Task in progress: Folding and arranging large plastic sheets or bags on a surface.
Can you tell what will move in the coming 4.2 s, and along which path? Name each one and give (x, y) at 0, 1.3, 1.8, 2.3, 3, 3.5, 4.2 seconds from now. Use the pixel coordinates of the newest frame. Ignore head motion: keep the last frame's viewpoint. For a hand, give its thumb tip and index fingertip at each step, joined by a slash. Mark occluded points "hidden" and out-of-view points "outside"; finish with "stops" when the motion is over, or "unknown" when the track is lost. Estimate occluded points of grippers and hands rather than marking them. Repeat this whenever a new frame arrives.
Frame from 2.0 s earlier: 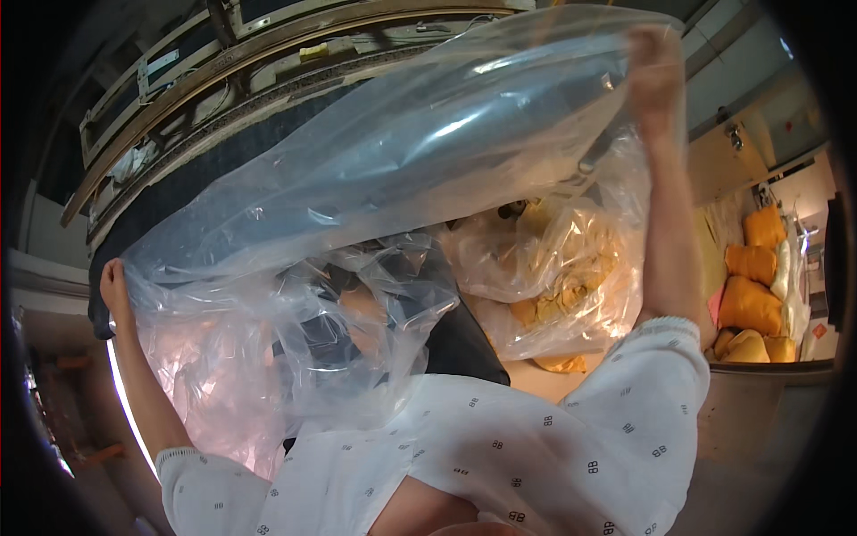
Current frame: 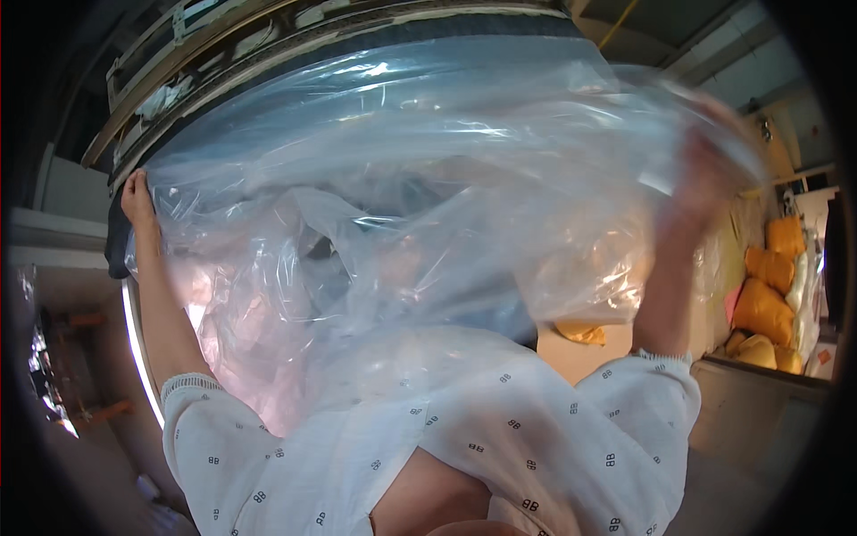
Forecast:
large clear plastic bag: (415, 154) (394, 163) (386, 159) (394, 140) (390, 149) (382, 117) (378, 112)
left hand: (142, 167)/(141, 166) (138, 176)/(137, 173) (137, 176)/(138, 172) (136, 180)/(137, 177) (97, 268)/(96, 257) (99, 256)/(101, 248) (146, 125)/(140, 106)
right hand: (620, 165)/(618, 151) (537, 126)/(536, 121) (523, 130)/(525, 126) (540, 52)/(547, 56) (536, 58)/(543, 60) outside outside

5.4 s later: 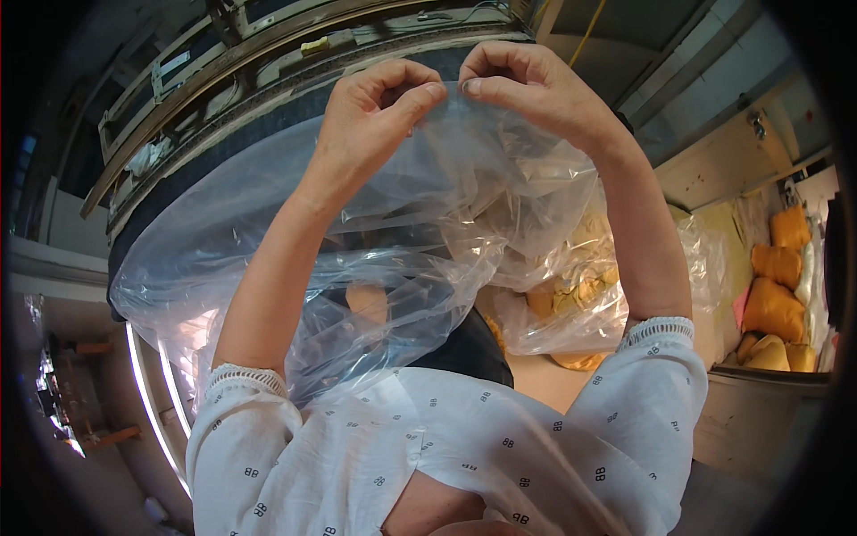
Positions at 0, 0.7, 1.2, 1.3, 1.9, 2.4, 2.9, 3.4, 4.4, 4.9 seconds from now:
large clear plastic bag: (382, 201) (343, 217) (305, 198) (319, 180) (378, 167) (376, 182) (486, 326) (536, 336) (484, 272) (222, 293)
crumpled clear plastic sheet: (362, 308) (362, 308) (162, 463) (145, 484) (150, 463) stops
left hand: (439, 92)/(441, 93) (386, 244)/(386, 218) (171, 508)/(172, 504) unknown
right hand: (474, 94)/(471, 93) (490, 39)/(486, 43) (457, 5)/outside (469, 3)/outside outside (754, 191)/(755, 181) (675, 363)/(676, 358) (682, 422)/(687, 414) unknown

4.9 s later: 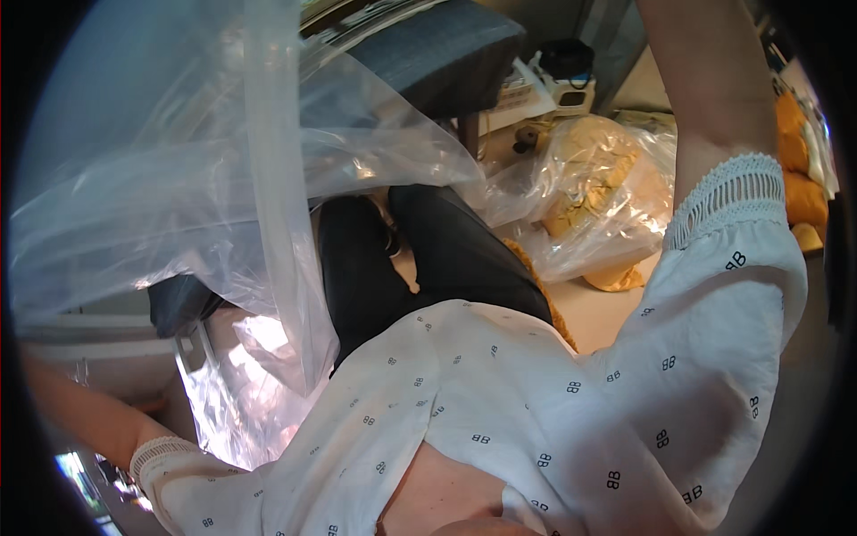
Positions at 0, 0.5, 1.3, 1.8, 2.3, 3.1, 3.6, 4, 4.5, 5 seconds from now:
large clear plastic bag: (257, 148) (141, 217) (236, 112) (287, 125) (154, 297) (152, 245) (161, 213) (178, 217) (223, 197) (249, 173)

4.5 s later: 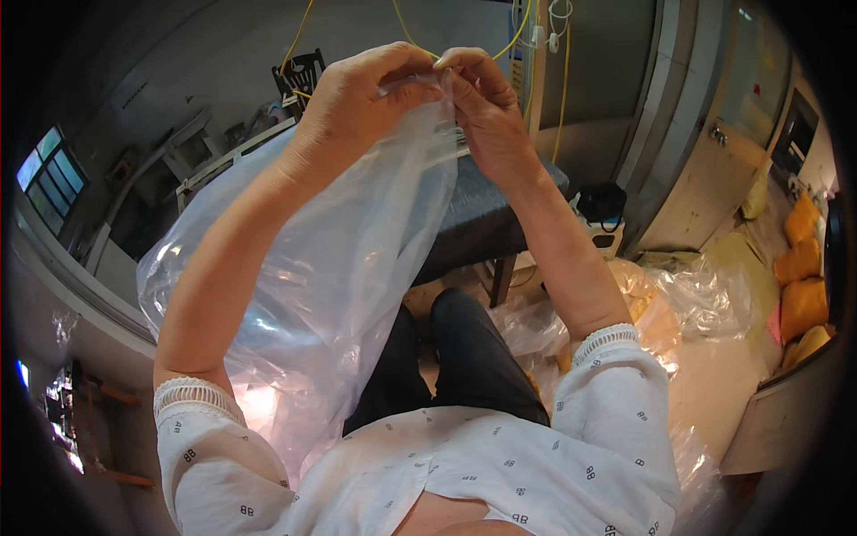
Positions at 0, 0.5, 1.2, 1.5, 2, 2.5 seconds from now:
large clear plastic bag: (321, 268) (350, 259) (349, 274) (347, 274) (338, 299) (350, 293)
left hand: (432, 94)/(434, 68) (443, 104)/(445, 92) (432, 109)/(432, 100) (419, 109)/(420, 101) (416, 131)/(416, 113) (223, 248)/(223, 246)
right hand: (449, 76)/(442, 67) (472, 90)/(464, 82) (461, 98)/(455, 90) (451, 106)/(445, 107) (458, 99)/(450, 95) (547, 120)/(550, 118)

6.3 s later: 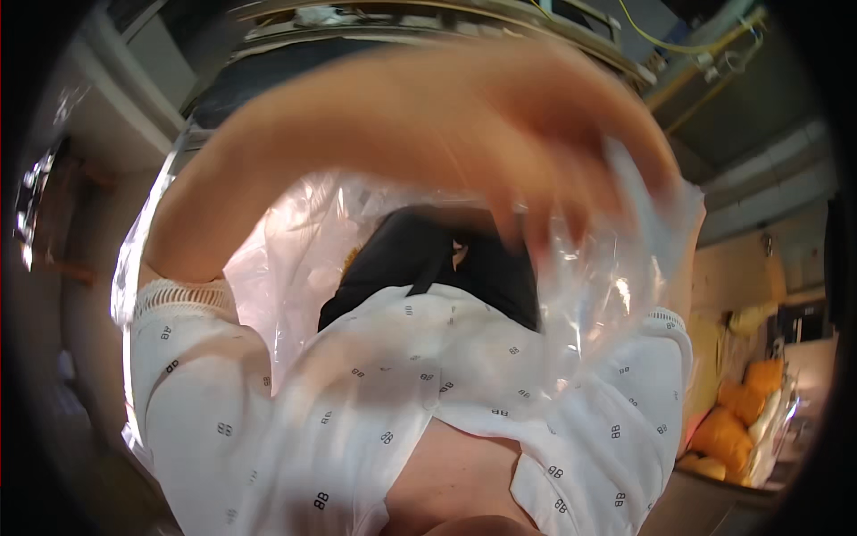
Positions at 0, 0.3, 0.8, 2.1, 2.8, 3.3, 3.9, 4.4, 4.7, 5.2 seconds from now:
large clear plastic bag: (603, 275) (518, 226) (515, 240) (601, 224) (553, 273) (486, 242) (455, 135) (445, 231) (454, 230) (503, 150)
left hand: (633, 181)/(634, 184) (425, 291)/(425, 284) (525, 162)/(536, 146) (664, 205)/(667, 198) (401, 227)/(398, 212) (278, 322)/(270, 319) (241, 24)/(239, 16) (303, 283)/(304, 274) (367, 175)/(362, 176) (373, 94)/(366, 95)
right hand: (662, 195)/(658, 191) (684, 211)/(681, 212) (670, 218)/(670, 213) (683, 213)/(680, 210) (719, 274)/(718, 270) (637, 153)/(633, 150) (620, 124)/(619, 125) (643, 142)/(640, 142) (659, 154)/(657, 153) (653, 155)/(652, 153)

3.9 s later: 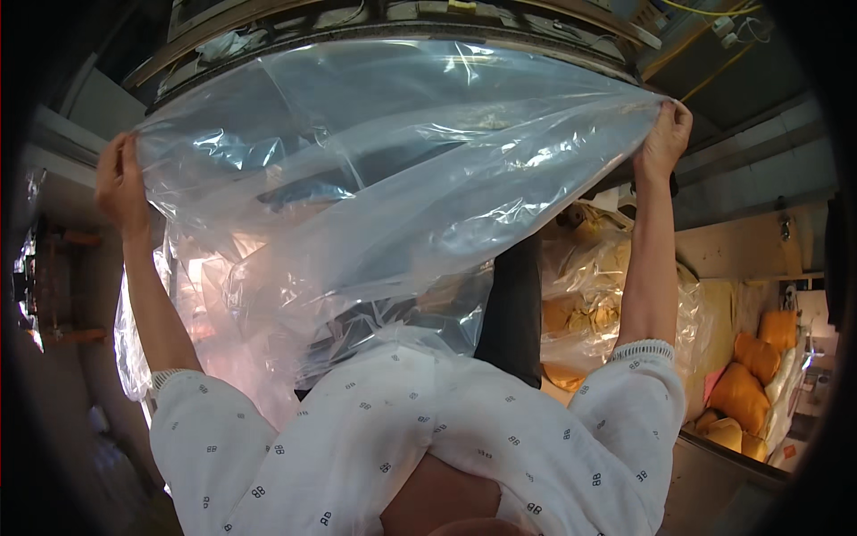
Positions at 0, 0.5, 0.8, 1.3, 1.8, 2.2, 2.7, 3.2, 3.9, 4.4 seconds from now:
large clear plastic bag: (382, 201) (446, 254) (456, 254) (448, 222) (452, 226) (399, 191) (382, 171) (393, 182) (374, 210) (443, 188)
left hand: (123, 144)/(121, 134) (278, 363)/(281, 349) (319, 237)/(318, 234) (212, 247)/(225, 222) (210, 211)/(212, 211) (208, 121)/(206, 108) (475, 225)/(478, 189) (388, 243)/(377, 231) (204, 134)/(214, 133) (309, 148)/(303, 144)
right hand: (668, 102)/(667, 102) (702, 127)/(698, 125) (724, 149)/(721, 146) (717, 152)/(715, 148) (701, 131)/(696, 125) (600, 80)/(596, 81) (583, 81)/(580, 82) (587, 82)/(585, 86) (609, 80)/(606, 81) (660, 81)/(657, 76)

